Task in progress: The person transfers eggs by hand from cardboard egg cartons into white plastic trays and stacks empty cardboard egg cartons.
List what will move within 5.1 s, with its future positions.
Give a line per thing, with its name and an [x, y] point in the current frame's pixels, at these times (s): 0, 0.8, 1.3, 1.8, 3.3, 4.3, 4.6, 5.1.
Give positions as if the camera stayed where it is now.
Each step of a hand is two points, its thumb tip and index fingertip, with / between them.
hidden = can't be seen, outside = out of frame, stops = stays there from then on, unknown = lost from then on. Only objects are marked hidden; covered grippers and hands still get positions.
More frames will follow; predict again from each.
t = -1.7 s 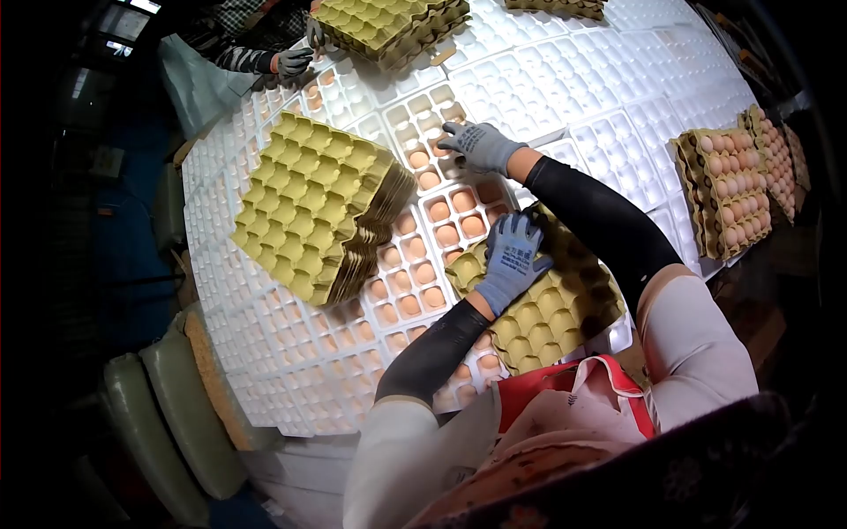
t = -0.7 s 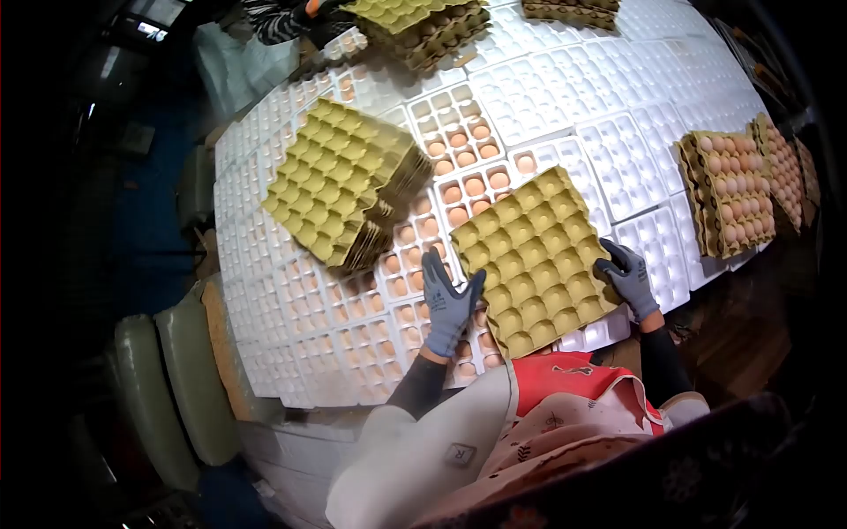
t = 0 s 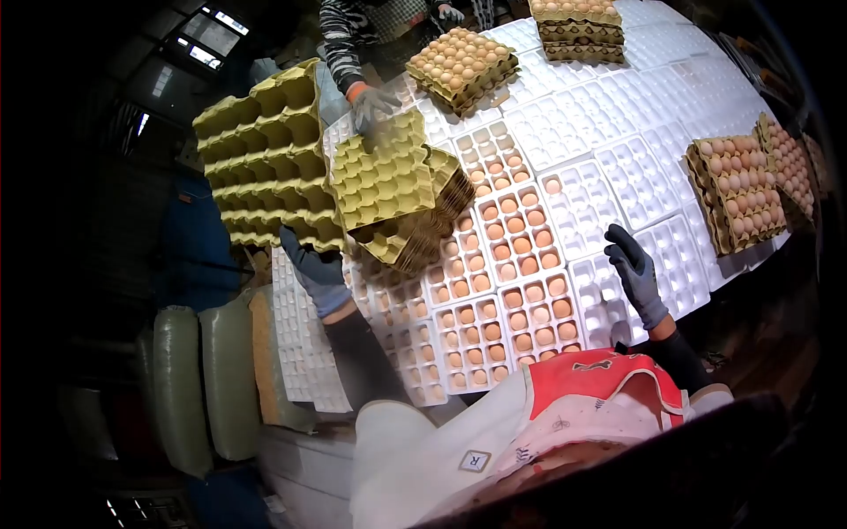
yellow cardboard egg carton: [269, 161] [339, 173] [391, 162] [384, 179] [392, 184] stops
handful of brown eggs: hidden hidden hidden hidden [734, 217] [724, 182] [657, 247] [634, 206]
handful of brown eggs: hidden hidden hidden hidden [749, 221] [733, 182] [708, 241] [655, 190]
left hand: [285, 232]/[293, 210] [370, 183]/[358, 188] [425, 188]/[387, 152] [425, 212]/[394, 173] [742, 239]/[742, 221] [735, 195]/[724, 177] [672, 250]/[657, 239] [643, 196]/[638, 183]
right hand: [615, 255]/[613, 228] [612, 290]/[610, 268] [623, 303]/[624, 286] [607, 317]/[608, 299] [757, 227]/[754, 213] [741, 184]/[739, 171] [723, 251]/[714, 231] [652, 174]/[652, 159]

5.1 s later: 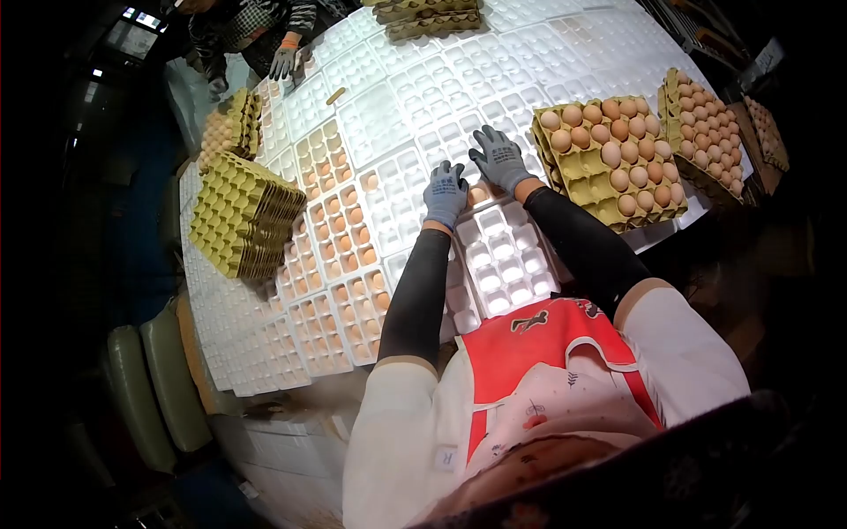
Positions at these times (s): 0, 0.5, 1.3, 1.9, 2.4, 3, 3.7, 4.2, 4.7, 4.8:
handful of brown eggs: hidden [556, 130] [564, 129] [505, 162] [472, 249] [483, 214] [468, 231] stops
handful of brown eggs: hidden [637, 201] [633, 167] [592, 178] [494, 219] [516, 222] stops
handful of brown eggs: hidden hidden hidden hidden hidden hidden [650, 176] [656, 168] [632, 155] [644, 164]
handful of brown eggs: hidden hidden hidden hidden hidden hidden [678, 192] [683, 181] [676, 172] [680, 167]
left hand: [464, 183]/[460, 168] [508, 148]/[488, 123] [584, 133]/[570, 106] [526, 171]/[509, 157] [485, 251]/[479, 231] [508, 203]/[491, 181] [671, 209]/[668, 188] [660, 174]/[654, 157] [640, 180]/[637, 168] [652, 176]/[640, 162]
right hand: [472, 158]/[477, 139] [624, 214]/[628, 190] [640, 177]/[633, 148] [601, 200]/[596, 162] [491, 233]/[480, 209] [672, 208]/[670, 187] [682, 210]/[682, 181] [690, 193]/[686, 171] [679, 175]/[678, 158] [688, 172]/[686, 154]

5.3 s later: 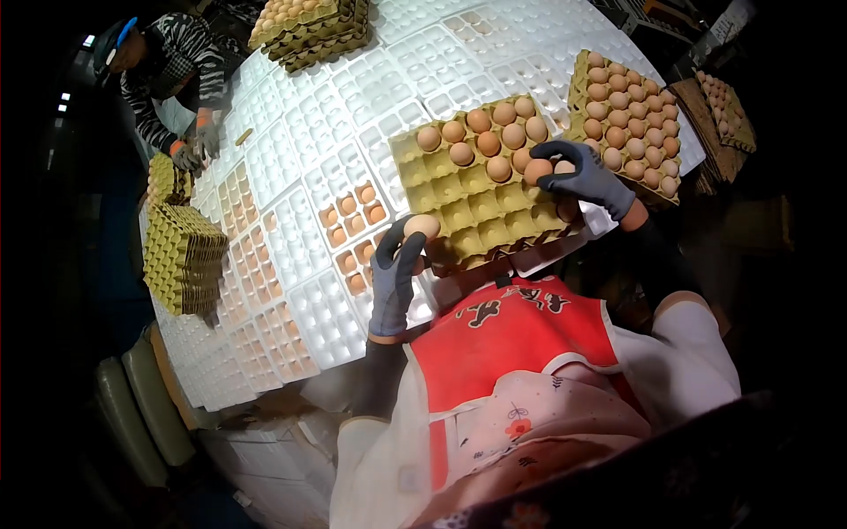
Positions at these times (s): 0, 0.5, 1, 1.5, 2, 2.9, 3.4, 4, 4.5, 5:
handful of brown eggs: [421, 229] [382, 326] [361, 331] hidden hidden hidden hidden hidden hidden hidden
handful of brown eggs: [548, 171] [492, 158] [399, 308] [406, 304] hidden hidden hidden hidden hidden hidden
handful of brown eggs: hidden hidden hidden hidden [509, 140] [447, 136] [410, 214] [336, 330] [327, 317] [327, 317]
handful of brown eggs: hidden hidden hidden hidden [574, 207] [490, 132] [485, 139] [329, 321] [335, 313] [335, 313]
handful of brown eggs: hidden hidden hidden hidden hidden hidden hidden hidden [400, 147] [437, 131]
handful of brown eggs: hidden hidden hidden hidden hidden hidden hidden hidden [461, 129] [496, 96]
left hand: [419, 235]/[419, 221] [397, 332]/[378, 319] [356, 320]/[348, 310] [366, 283]/[348, 265] [539, 178]/[542, 158] [469, 158]/[455, 130] [397, 240]/[373, 222] [321, 340]/[309, 329] [310, 300]/[293, 292] [432, 150]/[434, 121]
right hand: [546, 183]/[533, 156] [493, 178]/[480, 158] [407, 312]/[397, 304] [496, 214]/[515, 188] [565, 213]/[576, 190] [498, 140]/[489, 119] [488, 152]/[484, 124] [327, 328]/[319, 319] [362, 301]/[351, 281] [492, 116]/[489, 79]

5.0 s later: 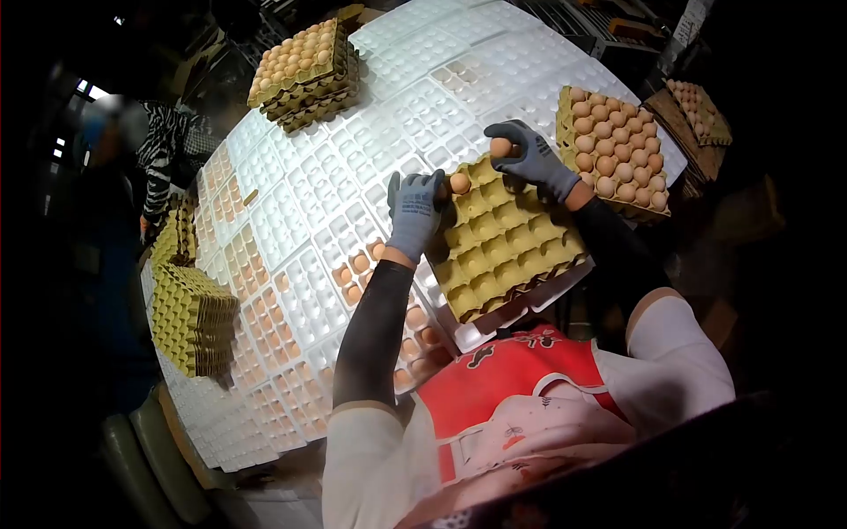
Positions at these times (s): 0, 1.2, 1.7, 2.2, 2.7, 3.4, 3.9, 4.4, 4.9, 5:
yellow cardboard egg carton: [500, 234] [500, 234] [500, 234] [500, 234] [488, 227] [315, 326] [384, 341] stops
handful of brown eggs: [447, 185] [422, 251] [355, 407] [345, 411] hidden hidden hidden hidden hidden hidden
handful of brown eggs: [502, 147] [533, 166] [368, 395] [365, 392] hidden hidden hidden hidden hidden hidden
left hand: [442, 203]/[441, 175] [447, 256]/[419, 234] [364, 408]/[349, 400] [285, 366]/[276, 356] [336, 330]/[317, 316] [328, 393]/[323, 385] [351, 395]/[344, 387] [413, 287]/[398, 272] [474, 164]/[459, 181] [459, 172]/[441, 187]
right hand: [496, 165]/[490, 131] [533, 188]/[522, 165] [385, 396]/[370, 390] [321, 359]/[310, 345] [533, 222]/[554, 197] [494, 257]/[477, 230] [493, 259]/[480, 237] [548, 225]/[562, 199] [511, 304]/[515, 274] [521, 293]/[520, 273]

